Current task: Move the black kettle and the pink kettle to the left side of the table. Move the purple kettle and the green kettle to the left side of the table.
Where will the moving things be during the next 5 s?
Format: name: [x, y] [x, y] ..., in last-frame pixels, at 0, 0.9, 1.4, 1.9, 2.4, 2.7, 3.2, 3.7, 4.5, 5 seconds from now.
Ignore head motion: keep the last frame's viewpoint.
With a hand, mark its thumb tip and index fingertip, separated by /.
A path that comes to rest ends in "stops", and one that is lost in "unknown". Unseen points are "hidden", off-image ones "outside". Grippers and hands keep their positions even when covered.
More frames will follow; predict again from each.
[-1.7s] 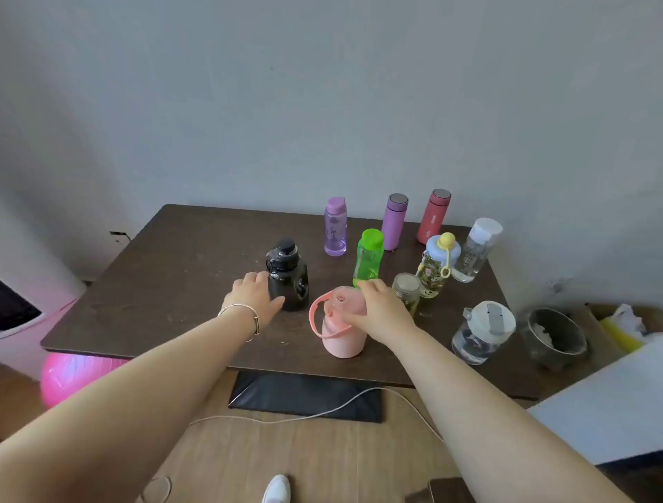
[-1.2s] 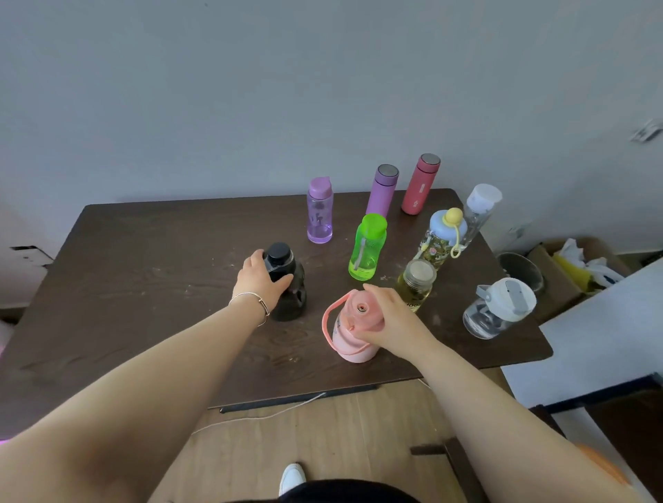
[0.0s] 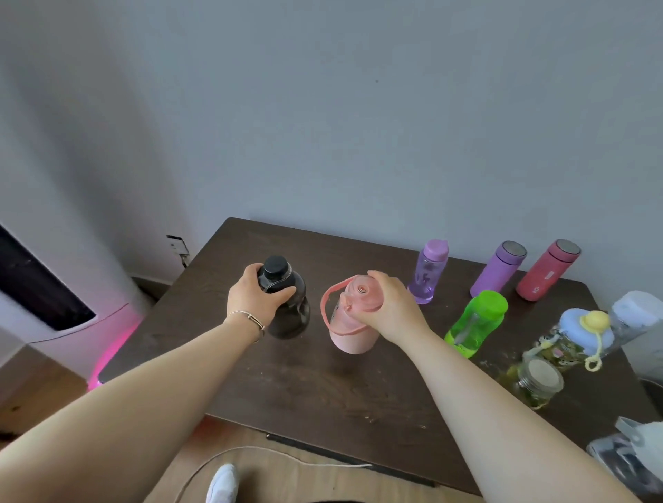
black kettle: [284, 298] [225, 225] [243, 211] [247, 212] stops
pink kettle with handle: [353, 314] [278, 248] [282, 220] [284, 222] stops
left hand: [292, 287]/[264, 265] [224, 216]/[215, 201] [242, 201]/[233, 188] [248, 200]/[238, 187] [247, 200]/[238, 189] [246, 202]/[236, 186] [230, 220]/[228, 188] [238, 242]/[241, 208] [364, 291]/[367, 249] [415, 276]/[415, 238]
right hand: [347, 311]/[368, 272] [263, 236]/[288, 223] [269, 208]/[290, 197] [273, 211]/[293, 194] [271, 213]/[292, 194] [271, 213]/[292, 194] [273, 220]/[285, 200] [284, 251]/[304, 225] [420, 308]/[450, 277] [471, 309]/[511, 290]

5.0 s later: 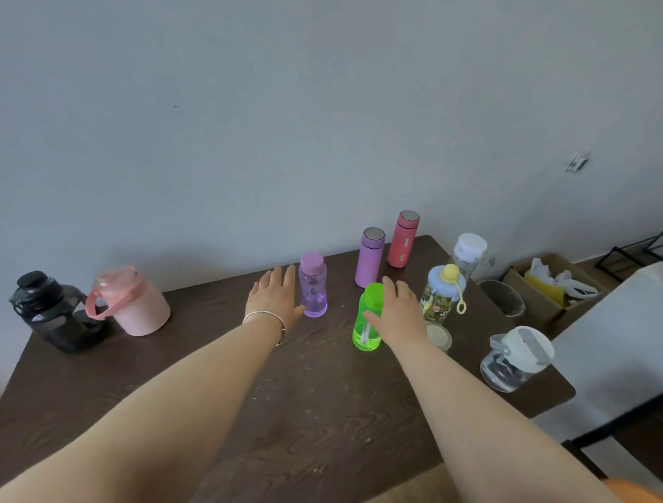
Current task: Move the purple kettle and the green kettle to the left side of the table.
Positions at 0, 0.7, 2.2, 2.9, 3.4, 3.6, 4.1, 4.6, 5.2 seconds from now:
translucent purple bottle: [313, 284] [314, 283] [88, 370] [48, 359] [55, 357] stops
green bottle: [369, 316] [370, 317] [188, 344] [121, 343] [124, 342] stops
left hand: [305, 303]/[288, 264] [322, 285]/[304, 264] [83, 376]/[55, 351] [36, 361]/[9, 342] [41, 362]/[12, 340] [43, 363]/[13, 340] [42, 370]/[17, 324] [149, 386]/[141, 332] [356, 397]/[348, 341]
right hand: [365, 310]/[388, 277] [359, 309]/[383, 283] [162, 345]/[187, 299] [87, 344]/[107, 304] [96, 342]/[115, 301] [94, 343]/[114, 298] [124, 355]/[139, 302] [223, 363]/[235, 315] [421, 384]/[434, 339]

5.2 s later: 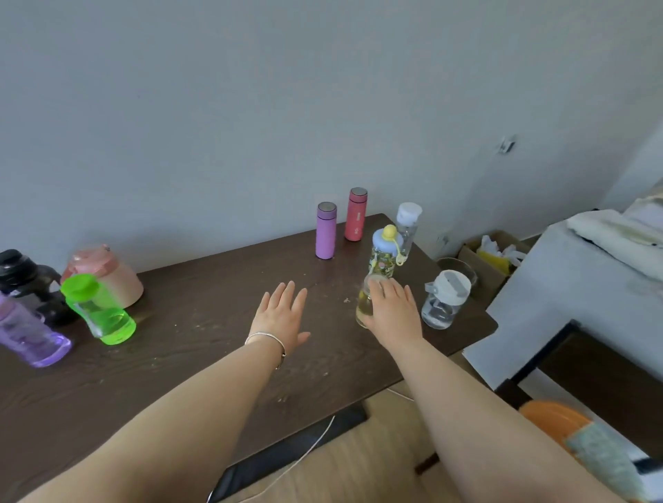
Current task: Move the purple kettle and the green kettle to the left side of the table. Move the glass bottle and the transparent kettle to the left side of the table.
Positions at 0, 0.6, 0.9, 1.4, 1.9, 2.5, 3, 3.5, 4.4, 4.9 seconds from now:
glass bottle with metal lid: [369, 301] [369, 301] [369, 301] [375, 306] [374, 306] [332, 315] [248, 330] [116, 357] [21, 385] [27, 380]
wide transparent kettle with handle: [445, 300] [445, 300] [445, 300] [442, 299] [441, 302] [397, 306] [312, 311] [184, 326] [87, 354] [92, 352]
left hand: [309, 329]/[301, 284] [384, 315]/[380, 276] [384, 304]/[379, 268] [386, 304]/[381, 272] [384, 305]/[380, 274] [346, 313]/[326, 280] [257, 326]/[226, 303] [110, 351]/[78, 335] [9, 384]/outside [18, 381]/outside
right hand: [361, 313]/[371, 277] [441, 310]/[457, 281] [440, 297]/[458, 269] [432, 298]/[461, 274] [430, 298]/[463, 277] [387, 310]/[414, 274] [301, 317]/[323, 275] [163, 333]/[191, 287] [61, 369]/[89, 319] [67, 368]/[95, 316]

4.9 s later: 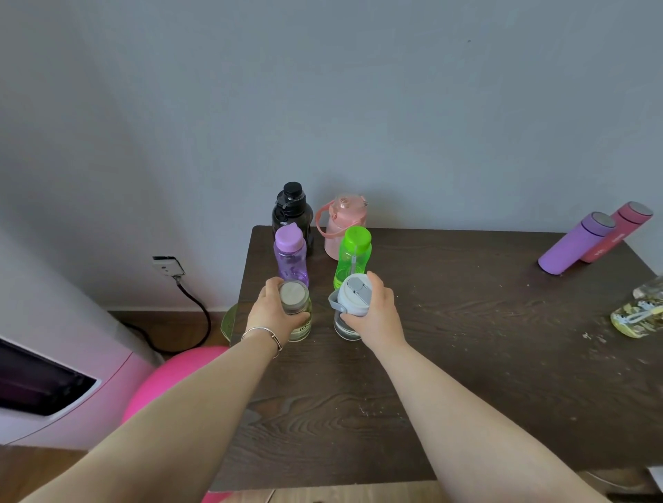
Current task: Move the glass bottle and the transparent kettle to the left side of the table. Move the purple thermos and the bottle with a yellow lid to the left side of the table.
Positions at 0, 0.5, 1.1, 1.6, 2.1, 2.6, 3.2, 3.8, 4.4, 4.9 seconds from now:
purple thermos: [575, 244] [575, 244] [575, 244] [575, 244] [575, 244] [575, 244] [578, 241] [604, 249] [605, 314] [519, 348]
patterned bottle with yellow and blue lid: [639, 311] [639, 311] [639, 311] [639, 311] [639, 311] [639, 311] [646, 307] [657, 309] outside [597, 355]
left hand: [308, 315]/[285, 285] [312, 311]/[292, 273] [430, 316]/[424, 268] [584, 350]/[578, 301] [643, 324]/[637, 276] [623, 263]/[600, 236] [603, 242]/[579, 231] [632, 252]/[608, 237] [645, 320]/[610, 295] [556, 356]/[520, 333]
right hand: [342, 317]/[367, 274] [359, 322]/[376, 272] [483, 321]/[496, 284] outside outside outside outside outside outside [622, 353]/[636, 320]

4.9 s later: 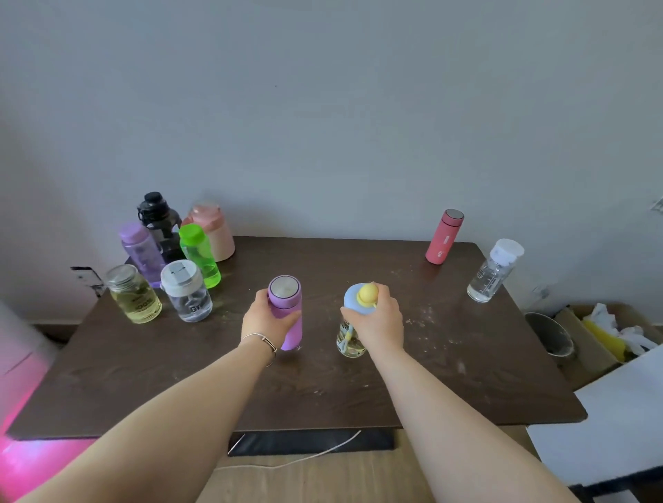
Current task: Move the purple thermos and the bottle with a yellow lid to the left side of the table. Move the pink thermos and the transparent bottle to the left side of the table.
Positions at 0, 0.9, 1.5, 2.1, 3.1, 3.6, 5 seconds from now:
purple thermos: [287, 312] [106, 334] [104, 334] [110, 332] [105, 327] stops
patterned bottle with yellow and blue lid: [356, 319] [174, 335] [162, 333] stops
left hand: [298, 313]/[278, 296] [99, 338]/[86, 318] [95, 336]/[83, 317] [98, 337]/[87, 316] [173, 328]/[182, 284] [334, 344]/[341, 301] [445, 248]/[452, 224]
right hand: [345, 308]/[370, 285] [137, 326]/[178, 298] [122, 326]/[161, 301] [121, 331]/[160, 301] [217, 330]/[236, 294] [399, 360]/[412, 324] [497, 262]/[518, 245]

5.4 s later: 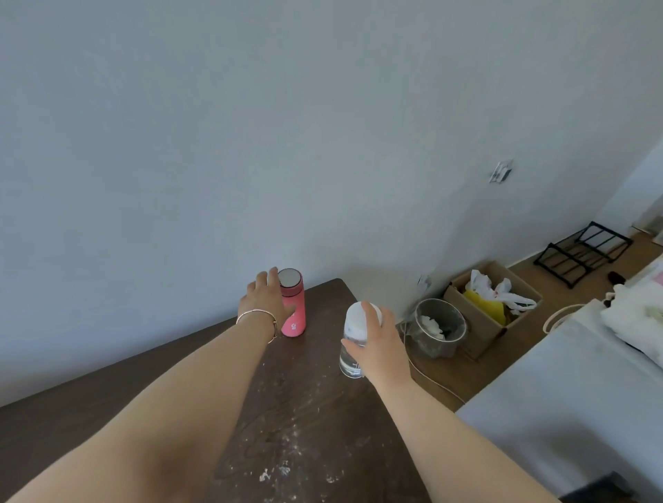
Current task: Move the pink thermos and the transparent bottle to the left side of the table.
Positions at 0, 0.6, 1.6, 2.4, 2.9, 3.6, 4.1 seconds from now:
pink thermos: [292, 302] [292, 308] [196, 484] outside hidden hidden hidden
slim transparent bottle with white cap: [357, 339] [358, 339] [303, 475] outside outside outside outside
left hand: [292, 306]/[273, 270] [302, 304]/[281, 284] outside/[167, 460] outside unknown
right hand: [342, 339]/[362, 302] [345, 336]/[362, 299] [284, 499]/[312, 426] outside unknown

